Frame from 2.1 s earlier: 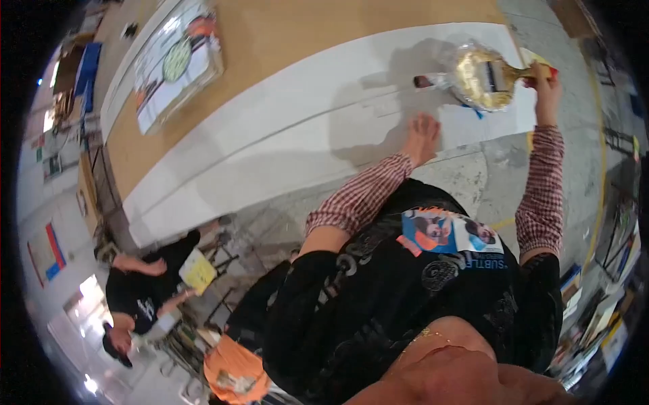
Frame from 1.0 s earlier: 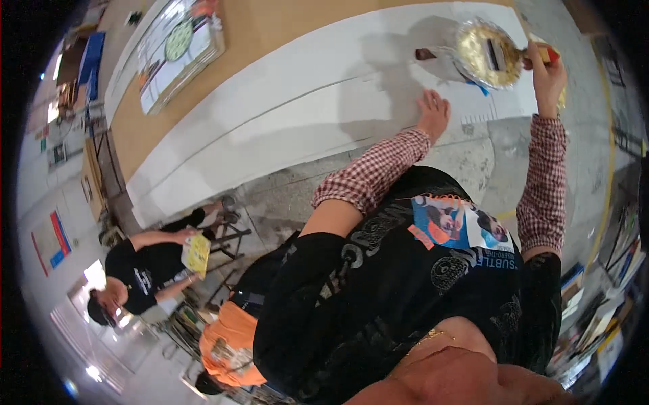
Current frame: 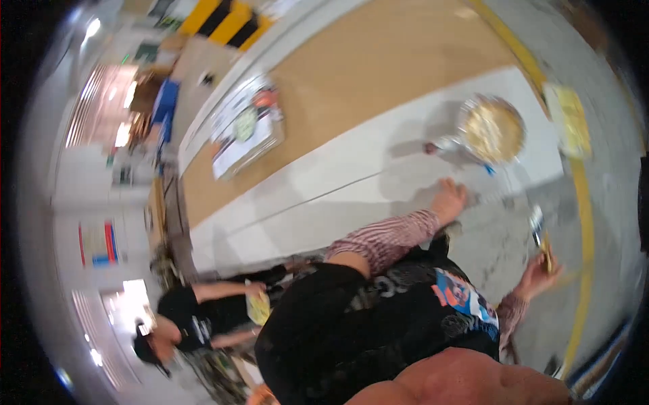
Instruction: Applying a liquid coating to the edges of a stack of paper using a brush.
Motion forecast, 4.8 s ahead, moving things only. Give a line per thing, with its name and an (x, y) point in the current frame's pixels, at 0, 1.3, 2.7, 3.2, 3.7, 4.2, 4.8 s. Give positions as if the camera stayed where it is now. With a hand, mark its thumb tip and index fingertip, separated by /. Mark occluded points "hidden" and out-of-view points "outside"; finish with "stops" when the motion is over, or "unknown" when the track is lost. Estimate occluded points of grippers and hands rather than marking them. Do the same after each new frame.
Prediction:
wide paintbrush with yellow red-tipped handle: (545, 246) (549, 210) (462, 208) (452, 214) (460, 209) (461, 210) (468, 206)
left hand: (457, 202)/(458, 186) (457, 192)/(451, 181) (416, 181)/(426, 167) stops
right hand: (561, 265)/(552, 254) (565, 220)/(560, 212) (471, 214)/(465, 214) (462, 217)/(456, 218) (469, 213)/(463, 214) (470, 214)/(466, 214) (478, 210)/(473, 210)

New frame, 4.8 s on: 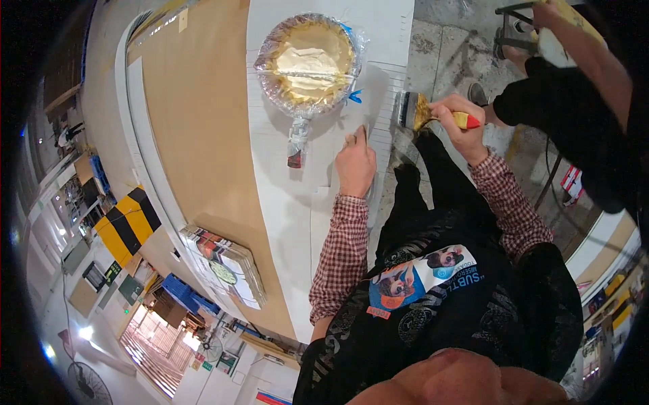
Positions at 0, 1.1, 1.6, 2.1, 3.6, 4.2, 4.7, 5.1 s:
wide paintbrush with yellow red-tipped handle: (429, 112) (434, 78) (428, 129) (422, 147) (414, 163) (411, 196) (415, 210) (412, 204)
left hand: (367, 148)/(360, 128) (366, 149)/(358, 128) (369, 147)/(361, 127) (369, 143)/(362, 126) (356, 210)/(343, 193) (359, 209)/(344, 191) (373, 200)/(344, 189) (362, 225)/(337, 210)
right hand: (440, 105)/(437, 108) (445, 78)/(443, 83) (439, 132)/(437, 132) (432, 155)/(429, 155) (425, 166)/(421, 166) (420, 194)/(417, 194) (426, 211)/(423, 210) (421, 205)/(419, 204)

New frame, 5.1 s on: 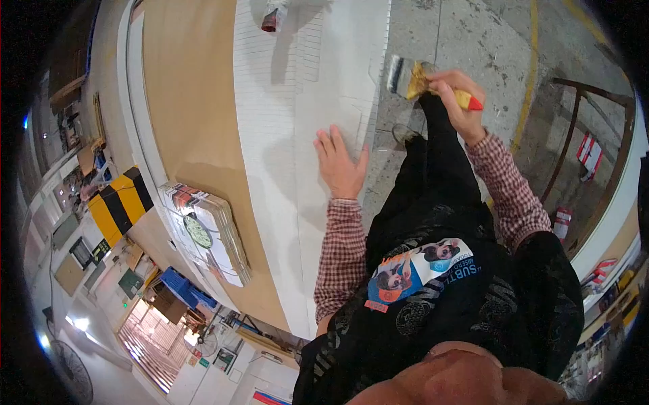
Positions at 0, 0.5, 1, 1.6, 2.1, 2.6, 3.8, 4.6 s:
wide paintbrush with yellow red-tipped handle: (427, 84) (416, 99) (421, 124) (416, 119) (409, 138) (411, 169) (396, 174) (398, 197)
left hand: (365, 147)/(332, 126) (356, 148)/(331, 126) (370, 145)/(334, 125) (358, 176)/(326, 156) (353, 174)/(327, 154) (366, 166)/(327, 150) (351, 198)/(327, 177) (351, 218)/(323, 201)
right hand: (439, 83)/(436, 86) (426, 96)/(423, 96) (433, 120)/(431, 124) (425, 120)/(424, 121) (416, 141)/(416, 140) (422, 173)/(420, 173) (403, 178)/(402, 176) (404, 202)/(403, 199)

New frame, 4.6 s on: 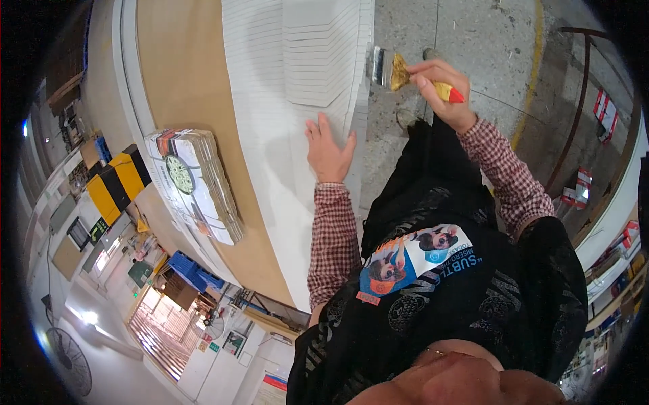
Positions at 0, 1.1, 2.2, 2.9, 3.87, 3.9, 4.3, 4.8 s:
wide paintbrush with yellow red-tipped handle: (409, 75) (421, 120) (393, 150) (399, 155) (399, 186) (400, 186) (394, 194) (382, 192)
left hand: (355, 134)/(318, 115) (365, 147)/(321, 139) (353, 161)/(320, 142) (351, 188)/(324, 166) (359, 181)/(325, 166) (361, 180)/(324, 169) (355, 201)/(323, 187) (344, 206)/(323, 186)
right hand: (418, 79)/(416, 78) (431, 120)/(428, 122) (401, 151)/(400, 151) (408, 158)/(406, 154) (407, 188)/(404, 186) (409, 187)/(406, 185) (400, 195)/(399, 193) (386, 191)/(387, 189)

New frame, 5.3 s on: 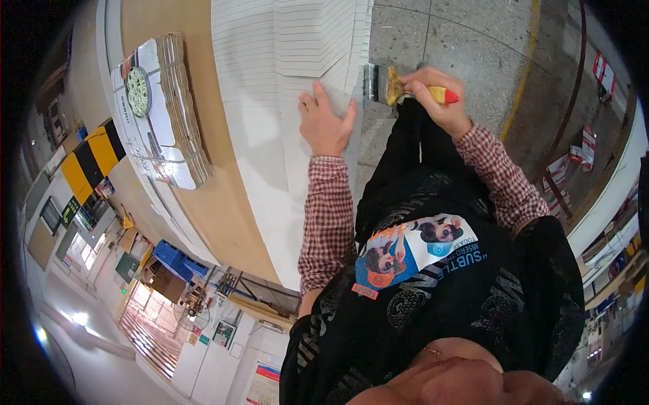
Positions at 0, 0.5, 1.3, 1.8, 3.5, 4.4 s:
wide paintbrush with yellow red-tipped handle: (405, 89) (417, 94) (399, 100) (414, 132) (397, 147) (398, 178)
left hand: (356, 104)/(315, 83) (354, 137)/(311, 121) (350, 132)/(318, 111) (363, 149)/(322, 138) (350, 173)/(319, 154) (357, 168)/(319, 159)
right hand: (414, 84)/(412, 86) (426, 93)/(424, 95) (407, 103)/(407, 101) (424, 132)/(423, 133) (406, 149)/(404, 149) (406, 177)/(405, 177)

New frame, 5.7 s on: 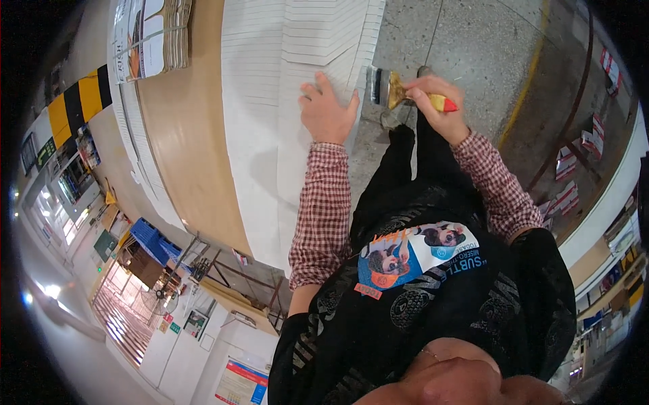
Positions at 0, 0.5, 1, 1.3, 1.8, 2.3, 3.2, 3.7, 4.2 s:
wide paintbrush with yellow red-tipped handle: (405, 93) (413, 87) (401, 95) (395, 104) (486, 64) hidden hidden hidden hidden
left hand: (357, 95)/(318, 74) (348, 123)/(313, 101) (341, 122)/(312, 100) (344, 116)/(315, 93) (367, 112)/(326, 95) (326, 103)/(288, 109) (300, 4)/(271, 27) outside outside/(316, 22)
right hand: (415, 91)/(414, 91) (420, 89)/(419, 89) (406, 99)/(404, 98) (403, 106)/(404, 105) (506, 65)/(499, 53) unknown

